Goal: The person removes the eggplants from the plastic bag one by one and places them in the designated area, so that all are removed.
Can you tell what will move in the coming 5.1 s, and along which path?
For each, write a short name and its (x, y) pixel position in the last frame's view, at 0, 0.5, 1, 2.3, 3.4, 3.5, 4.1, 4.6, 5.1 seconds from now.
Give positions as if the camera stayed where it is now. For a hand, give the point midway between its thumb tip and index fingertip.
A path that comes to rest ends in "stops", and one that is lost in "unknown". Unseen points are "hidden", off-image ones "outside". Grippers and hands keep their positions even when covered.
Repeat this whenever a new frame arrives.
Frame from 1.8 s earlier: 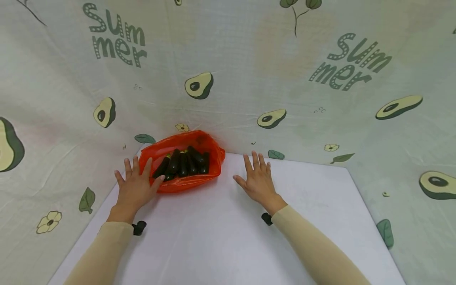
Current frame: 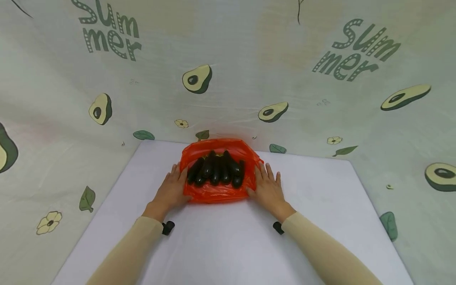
red plastic bag: (220, 171) (231, 178) (233, 179) stops
dark purple eggplant: (232, 163) (243, 169) (245, 169) (245, 173) (245, 173) (245, 173) (245, 173) (242, 172) (239, 173)
dark purple eggplant: (239, 175) (251, 182) (254, 182) (254, 187) stops
dark purple eggplant: (224, 171) (236, 176) (238, 177) (238, 181) stops
left hand: (188, 184) (205, 178) (203, 171) (201, 178) (202, 184) (202, 184) unknown
right hand: (252, 179) (263, 190) (265, 192) (270, 192) (254, 167) (251, 165) (245, 163) (241, 167) (239, 172)

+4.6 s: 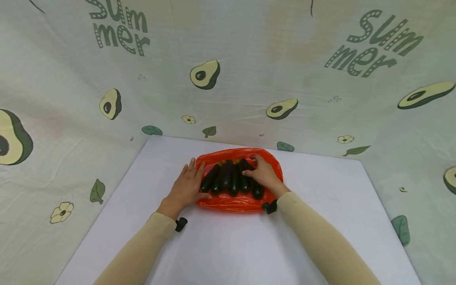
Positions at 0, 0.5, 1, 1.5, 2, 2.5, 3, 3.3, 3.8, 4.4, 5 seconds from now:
dark purple eggplant: (249, 170) (246, 171) (244, 171) (249, 166) (256, 166) (275, 164) (296, 160) (296, 163) (290, 169) (288, 173) (288, 177)
right hand: (248, 165) (246, 170) (245, 174) (251, 165) (260, 161) (279, 157) (301, 151) (302, 155) (295, 161) (291, 165) (291, 168)

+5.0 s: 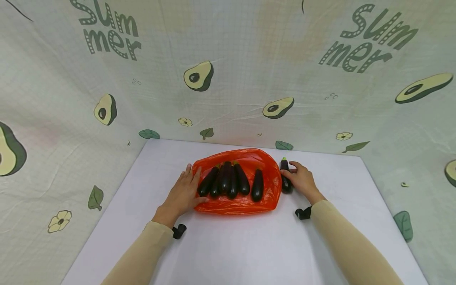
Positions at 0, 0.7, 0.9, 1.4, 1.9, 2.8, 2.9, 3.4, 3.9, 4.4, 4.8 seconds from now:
right hand: (289, 167) (291, 167) (292, 166) (293, 164) (287, 159) (260, 170) (260, 171) (258, 172) (254, 175) stops

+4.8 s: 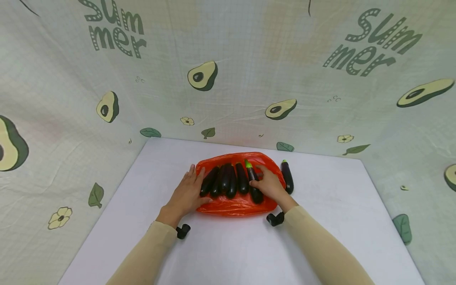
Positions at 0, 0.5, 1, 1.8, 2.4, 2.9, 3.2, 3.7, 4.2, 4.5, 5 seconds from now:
dark purple eggplant: (254, 183) (256, 177) (258, 178) (265, 174) (275, 172) (285, 170) (296, 167) (306, 168) (303, 171) (301, 175) (300, 177)
right hand: (254, 175) (259, 171) (260, 172) (268, 167) (279, 164) (291, 163) (302, 159) (313, 158) (308, 163) (306, 166) (304, 169)

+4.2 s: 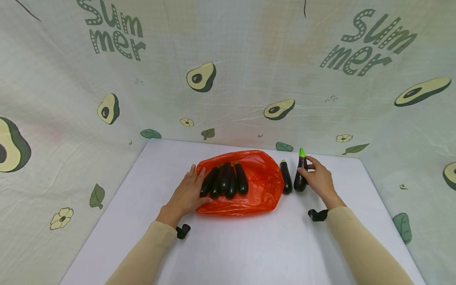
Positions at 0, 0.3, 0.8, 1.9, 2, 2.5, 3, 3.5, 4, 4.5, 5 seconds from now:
dark purple eggplant: (301, 171) (300, 174) (298, 177) stops
right hand: (307, 163) (305, 166) (303, 169) (302, 170) (302, 170) (303, 166) (293, 157) (264, 161) (251, 166) (246, 166) (242, 167)

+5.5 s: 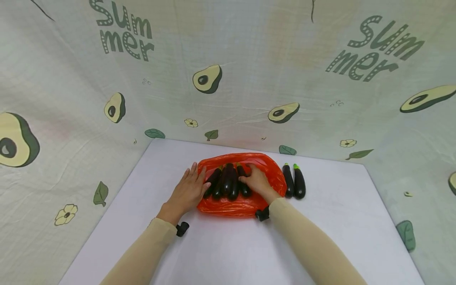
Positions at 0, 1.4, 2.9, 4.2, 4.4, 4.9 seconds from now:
dark purple eggplant: (244, 181) (258, 178) (284, 172) (315, 176) (316, 177) (313, 181)
right hand: (245, 172) (261, 171) (288, 164) (320, 168) (320, 169) (318, 172)

